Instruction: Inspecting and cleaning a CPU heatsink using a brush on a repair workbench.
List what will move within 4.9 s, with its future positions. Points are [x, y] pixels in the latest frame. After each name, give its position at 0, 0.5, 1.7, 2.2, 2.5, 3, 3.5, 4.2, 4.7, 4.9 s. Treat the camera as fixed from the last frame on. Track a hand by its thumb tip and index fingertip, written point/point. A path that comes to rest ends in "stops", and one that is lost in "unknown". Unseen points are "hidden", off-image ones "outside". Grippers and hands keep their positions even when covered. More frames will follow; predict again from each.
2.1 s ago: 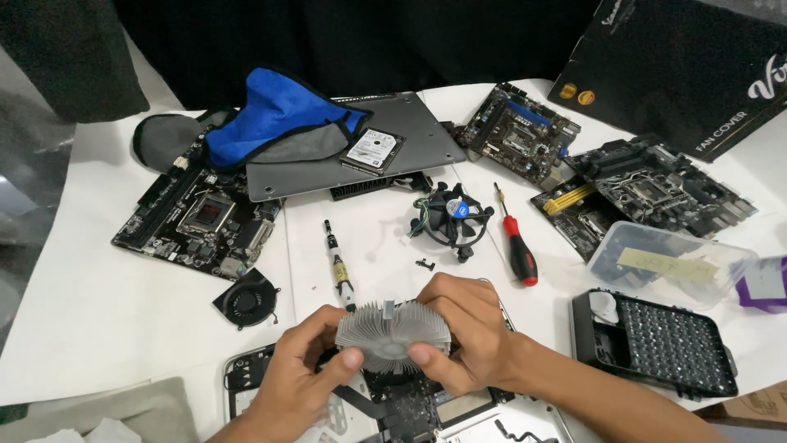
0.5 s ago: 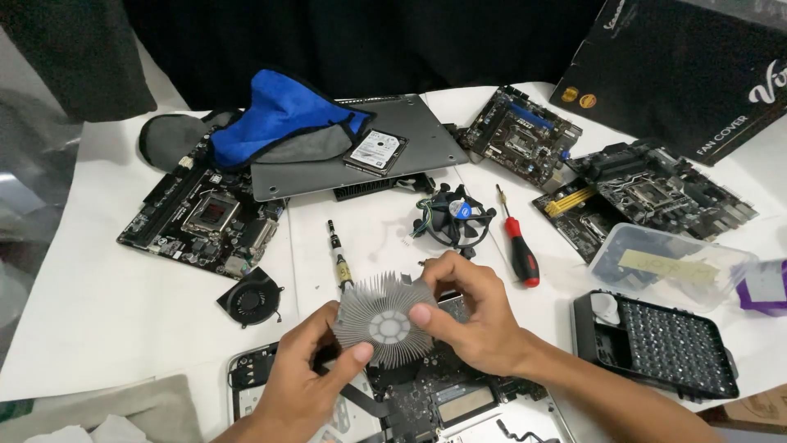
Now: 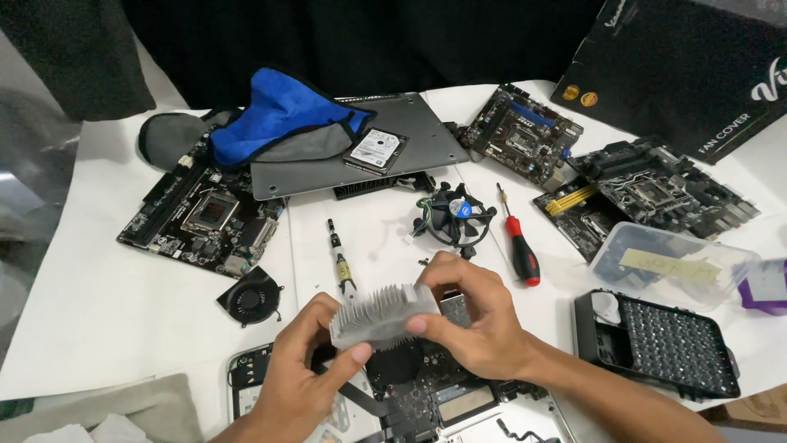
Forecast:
round finned aluminum CPU heatsink: [384, 317] [380, 352] [388, 368] [397, 333] [389, 348] [388, 356] [392, 356] [386, 360] [390, 331] [389, 340]
left hand: [363, 341]/[350, 337] [357, 414]/[388, 300] [398, 436]/[371, 305] [370, 358]/[389, 329] [361, 349]/[364, 371] [362, 355]/[361, 378] [353, 363]/[386, 340] [343, 358]/[339, 368] [348, 360]/[363, 384] [347, 362]/[360, 385]
right hand: [413, 323]/[420, 295] [434, 353]/[420, 340] [403, 315]/[419, 348] [414, 294]/[434, 325] [406, 311]/[430, 338] [407, 323]/[435, 348] [414, 318]/[445, 344] [406, 316]/[444, 343] [418, 298]/[450, 329] [417, 303]/[449, 330]

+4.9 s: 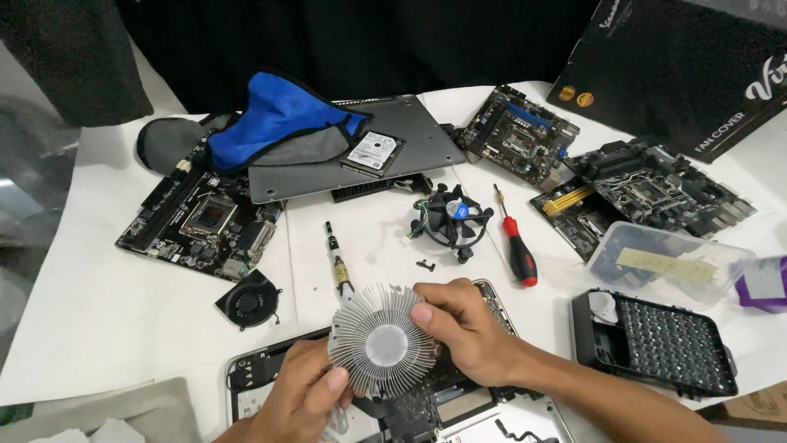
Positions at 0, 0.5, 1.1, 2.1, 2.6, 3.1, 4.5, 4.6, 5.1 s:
round finned aluminum CPU heatsink: [385, 342] [387, 343] [384, 341] [383, 339] [383, 340] [383, 341] [386, 333] [384, 335] [367, 377]
left hand: [344, 365]/[358, 387] [344, 365]/[355, 396] [350, 357]/[356, 392] [351, 351]/[358, 390] [349, 351]/[354, 393] [350, 351]/[354, 392] [339, 354]/[376, 325] [328, 367]/[379, 331] [333, 414]/[398, 336]
right hand: [412, 305]/[445, 332] [412, 305]/[436, 338] [410, 306]/[432, 337] [409, 305]/[435, 335] [409, 305]/[436, 334] [410, 304]/[437, 334] [428, 321]/[451, 334] [430, 346]/[447, 340] [409, 398]/[403, 350]

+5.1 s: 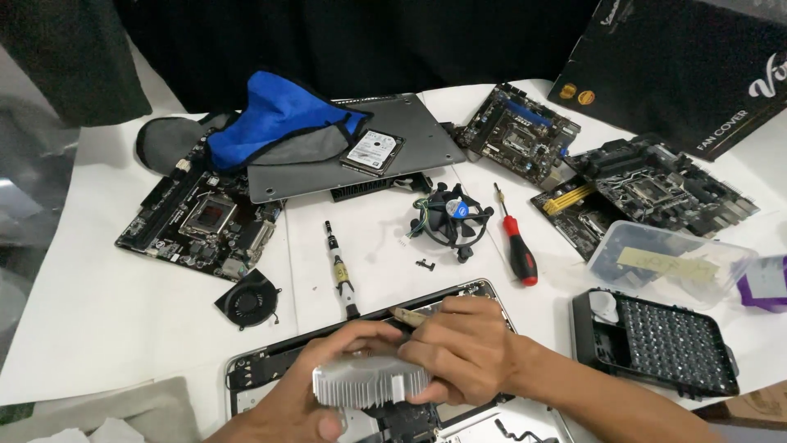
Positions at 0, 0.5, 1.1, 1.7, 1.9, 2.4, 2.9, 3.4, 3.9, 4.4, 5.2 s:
round finned aluminum CPU heatsink: [369, 380] [365, 368] [369, 349] [374, 354] [366, 364] [368, 374] [380, 338] [386, 350] [386, 351] [386, 351] [390, 318]
left hand: [334, 419]/[400, 339] [341, 399]/[381, 320] [382, 397]/[366, 300] [383, 413]/[385, 308] [361, 409]/[388, 322] [342, 401]/[397, 325] [358, 364]/[382, 330] [361, 364]/[387, 337] [360, 361]/[387, 342] [361, 361]/[387, 341] [340, 328]/[372, 307]
right hand: [411, 402]/[405, 353] [404, 387]/[392, 333] [404, 381]/[402, 311] [413, 396]/[401, 316] [402, 398]/[397, 332] [406, 390]/[395, 337] [420, 318]/[429, 325] [415, 323]/[429, 332] [412, 322]/[425, 334] [413, 322]/[426, 333] [406, 342]/[424, 314]

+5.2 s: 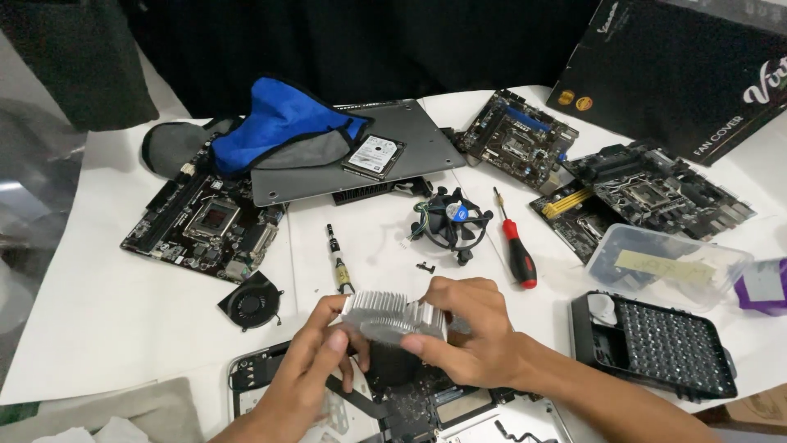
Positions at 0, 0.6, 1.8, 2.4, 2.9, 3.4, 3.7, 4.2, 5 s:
round finned aluminum CPU heatsink: [391, 319] [375, 337] [370, 367] [370, 372] [371, 384] [381, 384] [370, 386] [368, 382] [377, 386]
left hand: [341, 328]/[373, 309] [315, 348]/[380, 323] [327, 356]/[370, 305] [324, 363]/[394, 319] [334, 370]/[366, 337] [360, 419]/[405, 318] [358, 418]/[399, 349] [349, 408]/[375, 325] [375, 409]/[409, 329]
right hand: [406, 341]/[424, 314] [390, 336]/[397, 307] [380, 404]/[384, 355] [380, 413]/[385, 347] [389, 434]/[373, 357] outside/[386, 357] outside/[378, 358] [385, 440]/[381, 364] [389, 439]/[361, 336]

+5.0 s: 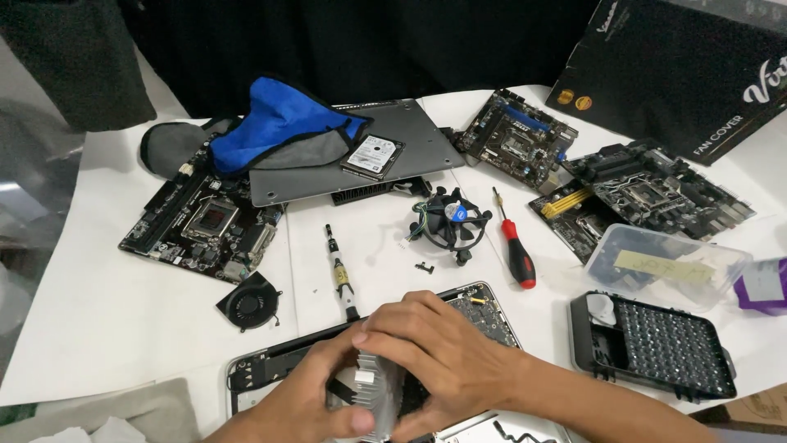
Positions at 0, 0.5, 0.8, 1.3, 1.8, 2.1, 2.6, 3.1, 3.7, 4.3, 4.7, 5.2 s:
round finned aluminum CPU heatsink: [376, 390] [376, 389] [366, 385] [374, 351] [379, 353] [382, 362] [387, 344] [385, 349] [385, 351] [385, 351] [387, 344] [387, 344]
left hand: [374, 414]/[408, 332] [377, 410]/[397, 318] [353, 405]/[393, 327] [347, 352]/[373, 309] [369, 352]/[380, 331] [377, 360]/[387, 319] [359, 331]/[354, 314] [337, 318]/[348, 319] [338, 323]/[348, 321] [338, 321]/[349, 320] [342, 317]/[353, 314] [354, 346]/[353, 306]
right hand: outside/[360, 339] [386, 429]/[359, 336] [375, 423]/[359, 338] [369, 384]/[368, 303] [360, 403]/[369, 316] [365, 404]/[366, 322] [366, 380]/[374, 310] [363, 389]/[373, 325] [363, 391]/[373, 328] [363, 389]/[374, 329] [362, 383]/[379, 323] [364, 382]/[381, 322]

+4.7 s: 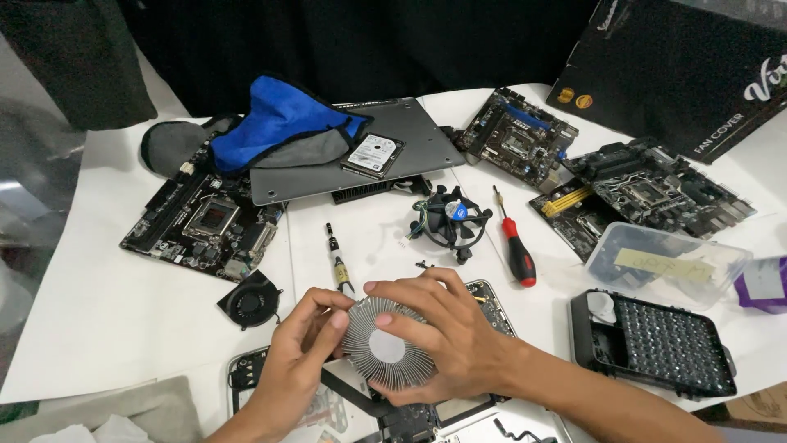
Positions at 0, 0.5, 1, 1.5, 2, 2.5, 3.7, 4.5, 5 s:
round finned aluminum CPU heatsink: [387, 343] [388, 343] [393, 353] [378, 374] [370, 369] [378, 346] [381, 345] [395, 352] [377, 363]
left hand: [342, 316]/[353, 313] [355, 345]/[353, 305] [411, 420]/[366, 299] [398, 432]/[389, 330] [345, 388]/[381, 308] [357, 355]/[377, 325] [343, 337]/[376, 305] [360, 332]/[363, 327] [364, 403]/[396, 309]
right hand: [363, 382]/[379, 322] [365, 381]/[381, 321] [372, 389]/[402, 348] [380, 409]/[380, 383] [367, 395]/[386, 347] [363, 388]/[385, 328] [362, 388]/[396, 326] [371, 408]/[403, 335] [367, 405]/[387, 348]

